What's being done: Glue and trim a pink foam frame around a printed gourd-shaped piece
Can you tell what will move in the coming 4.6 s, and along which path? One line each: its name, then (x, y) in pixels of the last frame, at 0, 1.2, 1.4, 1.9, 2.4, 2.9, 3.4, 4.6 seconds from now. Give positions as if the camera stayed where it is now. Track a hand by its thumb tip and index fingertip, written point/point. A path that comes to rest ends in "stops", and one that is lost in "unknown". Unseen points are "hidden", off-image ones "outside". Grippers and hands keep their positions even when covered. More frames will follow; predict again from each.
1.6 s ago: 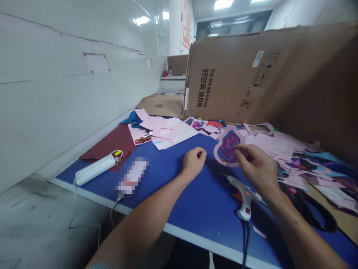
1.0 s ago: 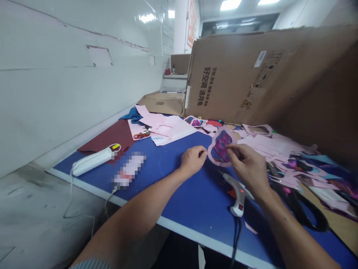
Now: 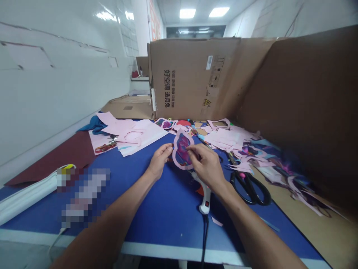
pink-framed printed gourd-shaped piece: (183, 149) (180, 164) (184, 163) (182, 166) (182, 166) (181, 168) (180, 172) (181, 171)
left hand: (174, 148)/(175, 148) (170, 149)/(166, 152) (171, 150)/(168, 154) (174, 152)/(171, 154) (174, 152)/(171, 154) (174, 153)/(171, 154) (177, 154)/(172, 157) (179, 156)/(177, 158)
right hand: (192, 153)/(185, 152) (185, 156)/(187, 147) (189, 151)/(193, 144) (186, 155)/(187, 149) (189, 150)/(192, 146) (199, 144)/(205, 155) (186, 151)/(187, 153) (189, 148)/(194, 155)

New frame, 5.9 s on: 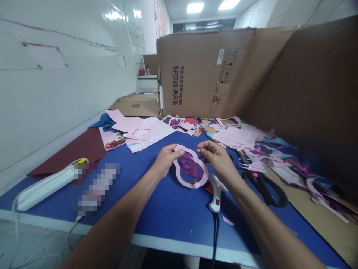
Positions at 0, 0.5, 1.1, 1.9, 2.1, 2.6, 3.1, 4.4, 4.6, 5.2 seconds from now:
pink-framed printed gourd-shaped piece: (190, 167) (190, 166) (190, 166) (191, 166) (191, 167) (191, 171) (192, 175) (192, 174) (192, 173) (188, 161)
left hand: (188, 151)/(185, 154) (188, 151)/(185, 153) (187, 151)/(184, 153) (188, 151)/(184, 151) (187, 151)/(183, 151) (188, 152)/(183, 155) (191, 155)/(186, 158) (186, 147)/(181, 153) (186, 146)/(180, 153) (182, 143)/(176, 151)
right hand: (199, 151)/(198, 149) (198, 147)/(199, 147) (199, 148)/(200, 145) (191, 152)/(196, 159) (190, 152)/(196, 159) (187, 155)/(194, 161) (186, 156)/(192, 162) (188, 154)/(193, 161) (188, 154)/(193, 160) (193, 148)/(195, 156)

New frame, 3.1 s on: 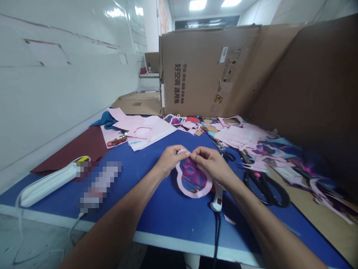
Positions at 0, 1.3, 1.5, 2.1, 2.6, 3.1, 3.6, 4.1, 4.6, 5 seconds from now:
pink-framed printed gourd-shaped piece: (194, 174) (194, 173) (194, 172) (190, 159) (191, 146) (190, 137) (189, 133) (192, 130) stops
left hand: (193, 154)/(188, 156) (188, 146)/(183, 152) (188, 145)/(182, 152) (184, 141)/(178, 150) (190, 146)/(187, 148) (194, 150)/(190, 154) (194, 149)/(189, 153) (192, 147)/(189, 152) stops
right hand: (189, 155)/(194, 161) (190, 153)/(195, 160) (191, 153)/(195, 159) (195, 147)/(197, 155) (200, 143)/(201, 151) (200, 143)/(201, 150) (196, 146)/(197, 152) stops

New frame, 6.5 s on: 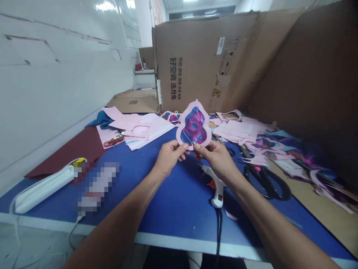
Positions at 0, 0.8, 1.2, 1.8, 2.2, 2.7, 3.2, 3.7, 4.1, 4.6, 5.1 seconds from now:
pink-framed printed gourd-shaped piece: (194, 126) (193, 127) (190, 130) (193, 139) (191, 148) (196, 156) (189, 136) (194, 127) (196, 126) stops
left hand: (190, 144)/(188, 149) (189, 143)/(187, 148) (188, 141)/(185, 147) (187, 141)/(184, 147) (186, 141)/(181, 148) (194, 147)/(186, 155) (186, 139)/(183, 147) (189, 141)/(186, 148) stops
right hand: (192, 145)/(193, 148) (196, 142)/(196, 147) (196, 141)/(198, 149) (198, 140)/(202, 148) (196, 141)/(201, 150) (200, 138)/(203, 146) (194, 143)/(197, 150) (194, 144)/(195, 149) (193, 144)/(195, 149) stops

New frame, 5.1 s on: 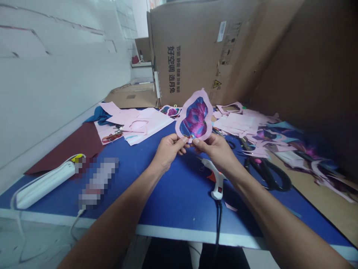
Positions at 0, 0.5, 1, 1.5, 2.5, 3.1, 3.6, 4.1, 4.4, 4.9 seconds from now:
right hand: (191, 140)/(193, 143) (191, 140)/(192, 142) (191, 140)/(192, 138) (192, 138)/(193, 140) (194, 136)/(194, 142) (195, 134)/(195, 143) stops

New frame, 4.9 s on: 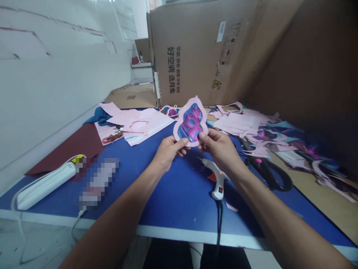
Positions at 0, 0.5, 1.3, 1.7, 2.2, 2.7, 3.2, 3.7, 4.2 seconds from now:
pink-framed printed gourd-shaped piece: (191, 123) (189, 129) (185, 127) (191, 131) (182, 145) (187, 155) (188, 150) (187, 152) (188, 155)
left hand: (191, 137)/(187, 143) (183, 132)/(179, 140) (181, 132)/(175, 138) (182, 131)/(178, 132) (185, 135)/(176, 138) (187, 141)/(183, 137) (184, 140)/(185, 135) (189, 141)/(187, 139) (189, 140)/(187, 140)
right hand: (197, 133)/(200, 140) (194, 136)/(199, 143) (199, 131)/(200, 135) (201, 131)/(204, 136) (191, 140)/(194, 141) (191, 142)/(193, 140) (194, 139)/(195, 140) (190, 141)/(193, 142) (189, 139)/(193, 144)

